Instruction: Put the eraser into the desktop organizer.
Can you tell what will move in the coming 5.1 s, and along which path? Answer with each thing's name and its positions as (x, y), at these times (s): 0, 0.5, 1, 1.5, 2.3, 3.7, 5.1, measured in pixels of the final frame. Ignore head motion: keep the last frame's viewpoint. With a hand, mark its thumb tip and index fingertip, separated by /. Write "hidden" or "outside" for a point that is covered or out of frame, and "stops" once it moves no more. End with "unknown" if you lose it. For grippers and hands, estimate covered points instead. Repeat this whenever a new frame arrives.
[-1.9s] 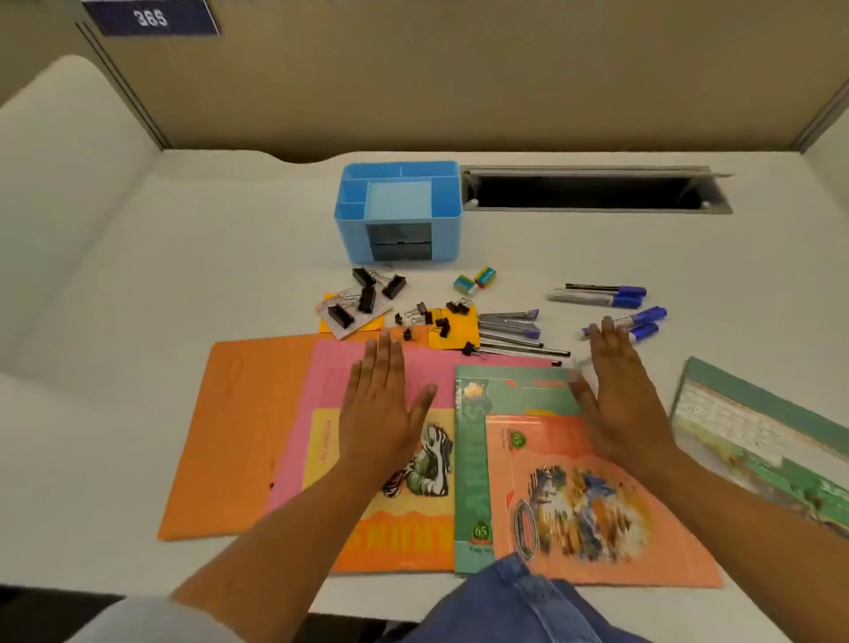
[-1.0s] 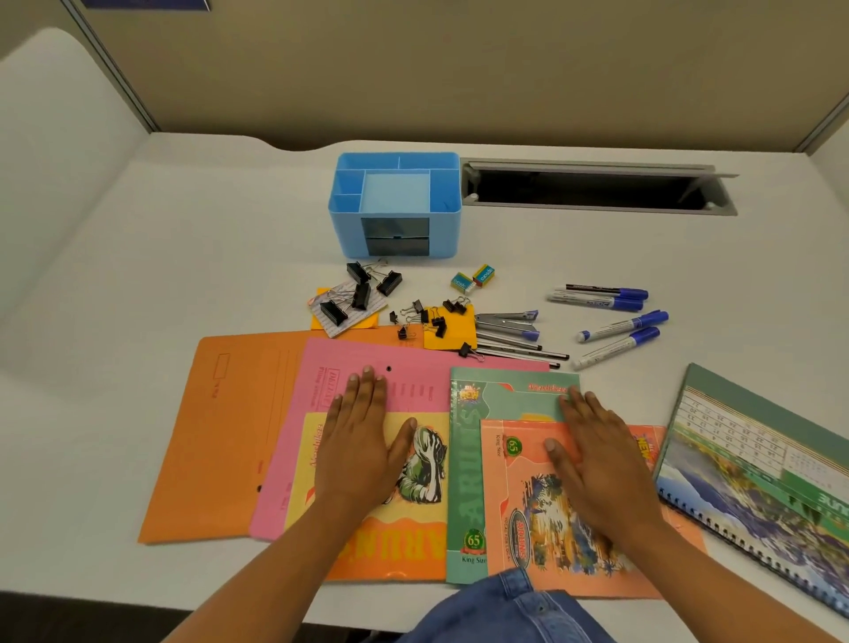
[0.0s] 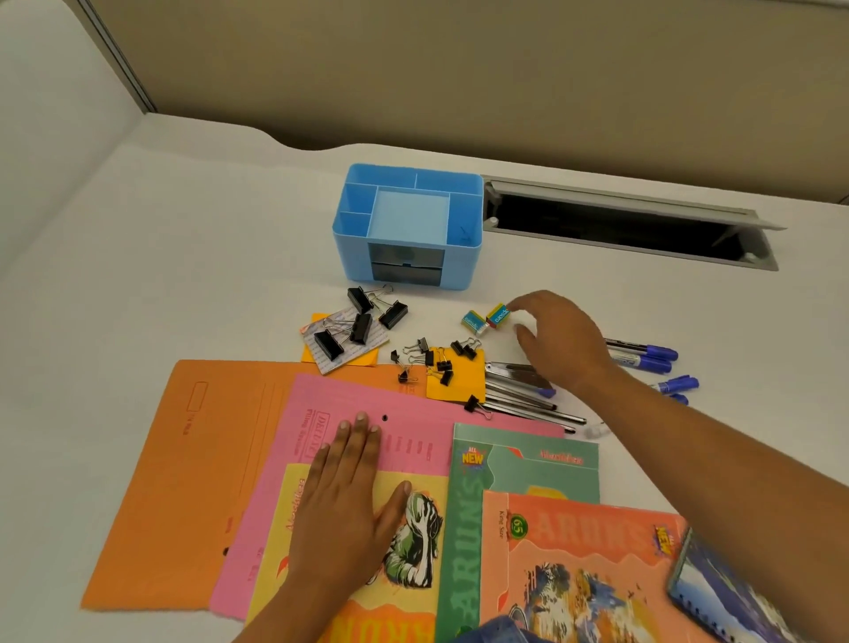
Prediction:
teal and yellow eraser: (497, 314) (500, 310) (391, 186) hidden hidden hidden hidden
teal and yellow eraser: (474, 321) (474, 321) (474, 321) (474, 321) (474, 321) (357, 193) hidden
left hand: (403, 482)/(374, 428) (402, 483)/(372, 430) (382, 439)/(362, 407) (377, 421)/(356, 394) stops
right hand: (520, 324)/(510, 302) (498, 316)/(495, 299) (393, 197)/(398, 177) (370, 197)/(365, 172) (509, 336)/(461, 300) (352, 198)/(363, 190) (543, 457)/(543, 451)

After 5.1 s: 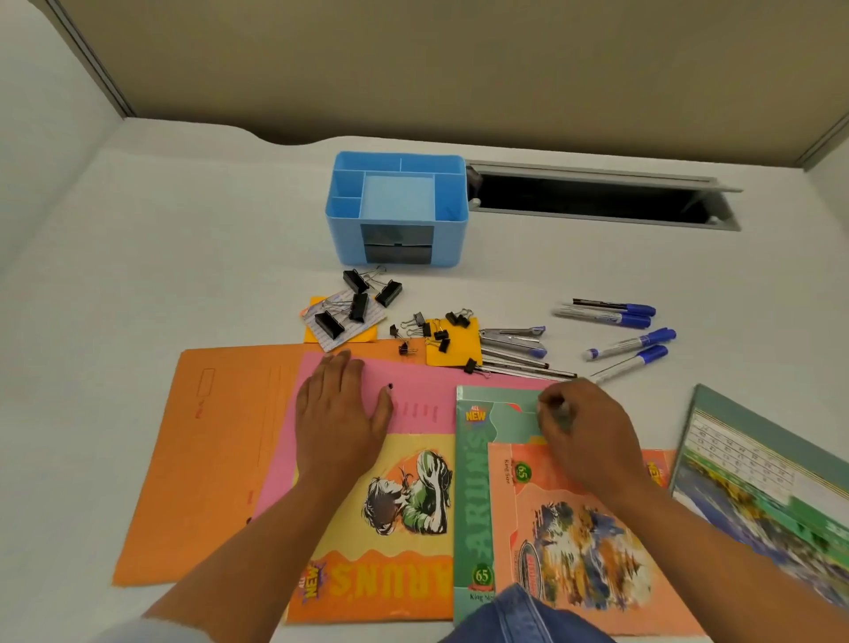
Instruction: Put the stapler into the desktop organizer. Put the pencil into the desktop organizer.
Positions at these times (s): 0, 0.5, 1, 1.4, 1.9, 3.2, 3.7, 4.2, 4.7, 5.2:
silver and blue stapler: (513, 341) (506, 336) (514, 306) (427, 200) (398, 202) stops
black and silver striped pencil: (529, 365) (529, 365) (529, 365) (529, 365) (529, 365) (529, 365) (514, 365) (519, 363) (570, 342) (517, 372)
black and silver striped pencil: (516, 357) (516, 357) (516, 357) (516, 357) (516, 357) (516, 357) (511, 357) (515, 351) (570, 334) (523, 362)
left hand: (383, 390)/(355, 366) (381, 391)/(355, 367) (380, 392)/(355, 368) (381, 393)/(355, 368) (380, 393)/(355, 368) (382, 390)/(356, 367) (382, 392)/(355, 367) (383, 392)/(356, 367) (384, 391)/(356, 367) (475, 328)/(471, 324)
right hand: (540, 407)/(539, 402) (515, 338)/(513, 328) (518, 310)/(518, 302) (431, 203)/(429, 191) (403, 199)/(399, 192) (535, 430)/(532, 407) (538, 364)/(532, 347) (547, 369)/(552, 362) (589, 359)/(596, 361) (520, 405)/(535, 423)

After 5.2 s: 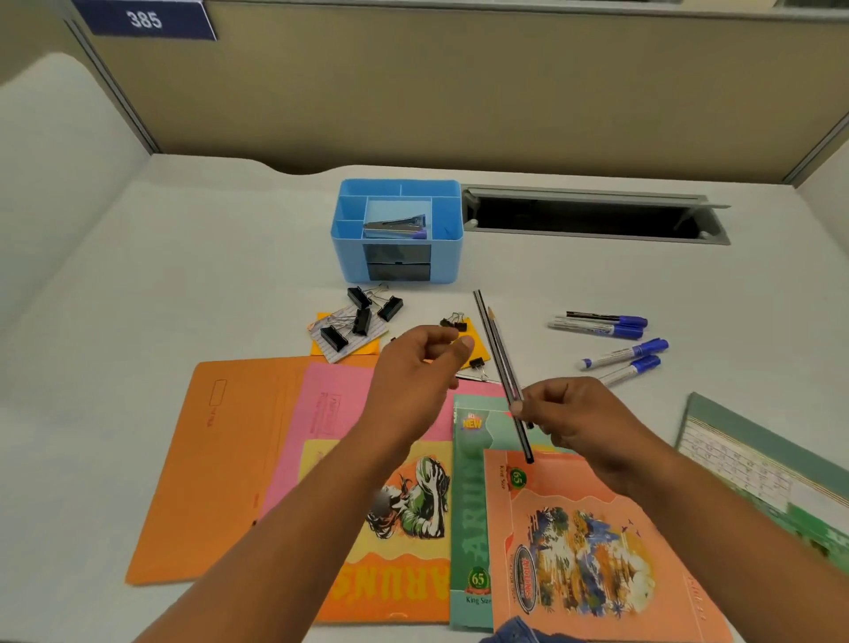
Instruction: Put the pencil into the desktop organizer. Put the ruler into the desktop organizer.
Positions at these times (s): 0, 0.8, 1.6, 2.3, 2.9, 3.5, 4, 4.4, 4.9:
black and silver striped pencil: (503, 375) (322, 197) (324, 214) (347, 221) stops
black and silver striped pencil: (509, 366) (497, 319) (487, 294) (395, 254) (338, 221) (347, 223) (353, 224) stops
black and silver striped pencil: (478, 381) (478, 381) (478, 381) (478, 381) (478, 381) (478, 381) (478, 374) (481, 373) (503, 373)
left hand: (464, 335)/(461, 332) (305, 164)/(305, 161) (320, 206)/(308, 210) (366, 231)/(373, 231) (341, 181)/(332, 176) (357, 233)/(352, 220) (383, 403)/(378, 411) (385, 411)/(377, 419) (385, 409)/(378, 419)
right hand: (509, 408)/(522, 424) (489, 364)/(487, 367) (480, 332)/(478, 326) (453, 317)/(451, 287) (471, 353)/(469, 331) (503, 375)/(492, 365) (525, 382)/(519, 382) (521, 372)/(517, 361) (533, 369)/(527, 368)

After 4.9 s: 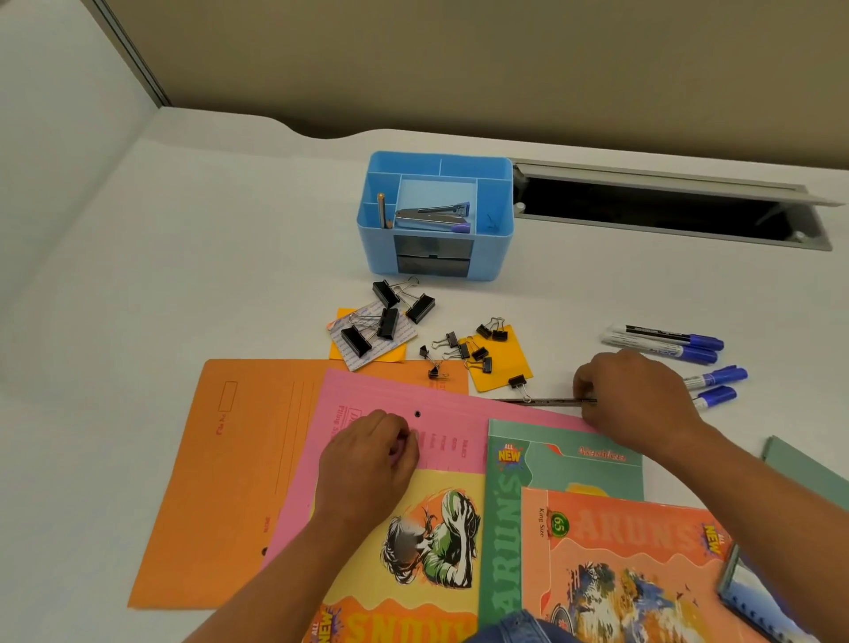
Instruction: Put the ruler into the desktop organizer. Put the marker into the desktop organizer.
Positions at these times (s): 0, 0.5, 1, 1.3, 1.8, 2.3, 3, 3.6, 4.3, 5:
black and silver striped pencil: (550, 402) (533, 333) (274, 126) (300, 160) (361, 209) stops
white marker with blue cap: (710, 399) (710, 399) (710, 399) (710, 399) (710, 399) (710, 399) (710, 399) (695, 420) (753, 389) (649, 374)
white marker with blue cap: (714, 378) (714, 378) (714, 378) (714, 378) (714, 378) (714, 378) (714, 378) (714, 378) (705, 393) (593, 355)
left hand: (411, 432)/(402, 442) (437, 358)/(424, 340) (192, 121)/(187, 124) (263, 140)/(261, 143) (355, 195)/(351, 173) (428, 385)/(403, 352) (443, 436)/(420, 403) (443, 436)/(420, 403) (446, 435)/(423, 404) (613, 333)/(602, 318)
right hand: (585, 397)/(577, 393) (577, 358)/(575, 351) (516, 394)/(515, 361) (508, 452)/(513, 401) (510, 463)/(504, 428) (510, 460)/(504, 440) (529, 454)/(518, 440) (689, 387)/(731, 398) (696, 369)/(736, 381) (579, 384)/(593, 365)

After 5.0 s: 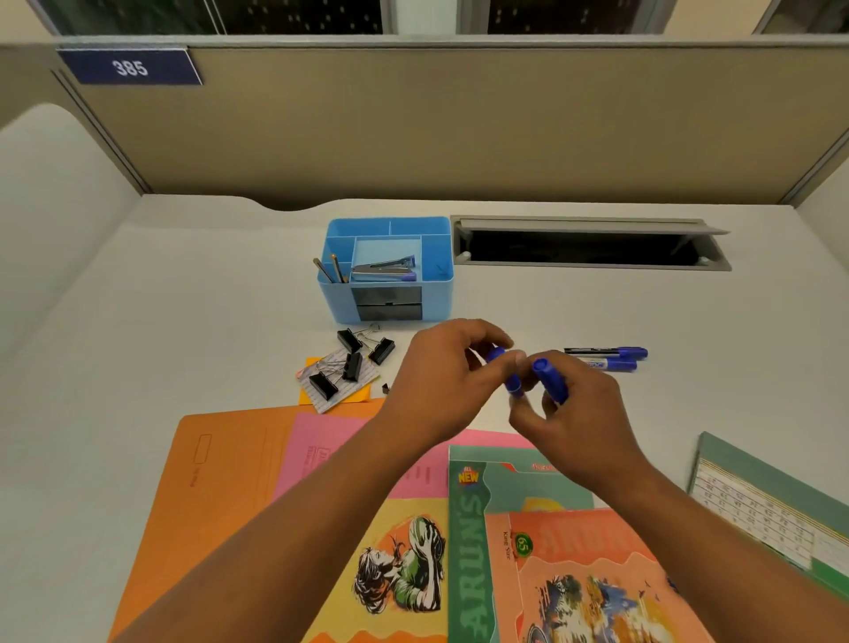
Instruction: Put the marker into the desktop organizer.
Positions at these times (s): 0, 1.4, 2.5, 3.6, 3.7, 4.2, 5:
white marker with blue cap: (550, 381) (498, 237) (435, 270) stops
white marker with blue cap: (505, 370) (423, 271) stops
grey marker with blue cap: (608, 365) (608, 365) (608, 365) (641, 427) (651, 434) (615, 425) (578, 387)
black marker with blue cap: (606, 351) (606, 351) (606, 351) (636, 350) (634, 350) (607, 259) (429, 226)
left hand: (521, 351)/(514, 340) (429, 276)/(426, 246) (458, 342)/(451, 324) (632, 344)/(632, 327) (619, 347)/(624, 337) (597, 276)/(606, 248) (415, 236)/(430, 223)
right hand: (507, 399)/(513, 380) (506, 240)/(509, 215) (595, 330)/(588, 321) (664, 457)/(659, 445) (676, 469)/(672, 458) (643, 477)/(639, 459) (606, 429)/(599, 421)

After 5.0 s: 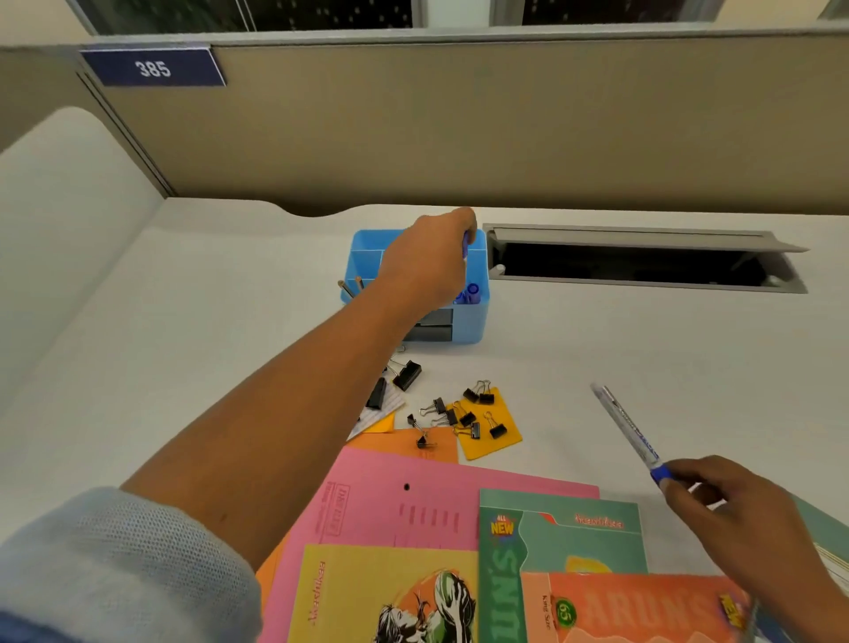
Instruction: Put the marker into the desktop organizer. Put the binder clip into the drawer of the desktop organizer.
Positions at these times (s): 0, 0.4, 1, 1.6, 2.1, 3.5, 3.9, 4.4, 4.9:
grey marker with blue cap: (631, 432) (612, 400) (522, 242) (474, 295) stops
black marker with blue cap: (466, 245) (481, 287) stops
large black binder clip: (373, 362) (373, 362) (373, 362) (373, 362) (373, 362) (367, 355) (364, 355) (370, 334) (400, 347)
left hand: (449, 256)/(466, 242) (437, 287)/(454, 239) (392, 450)/(379, 436) (395, 449)/(381, 436) (393, 440)/(381, 430) (359, 364)/(361, 346) (362, 358)/(359, 354) (380, 336)/(369, 350) (378, 357)/(368, 349)
right hand: (666, 488)/(659, 479) (649, 447)/(643, 435) (544, 241)/(538, 222) (505, 273)/(488, 259) (535, 409)/(544, 418) (544, 436)/(561, 453) stops

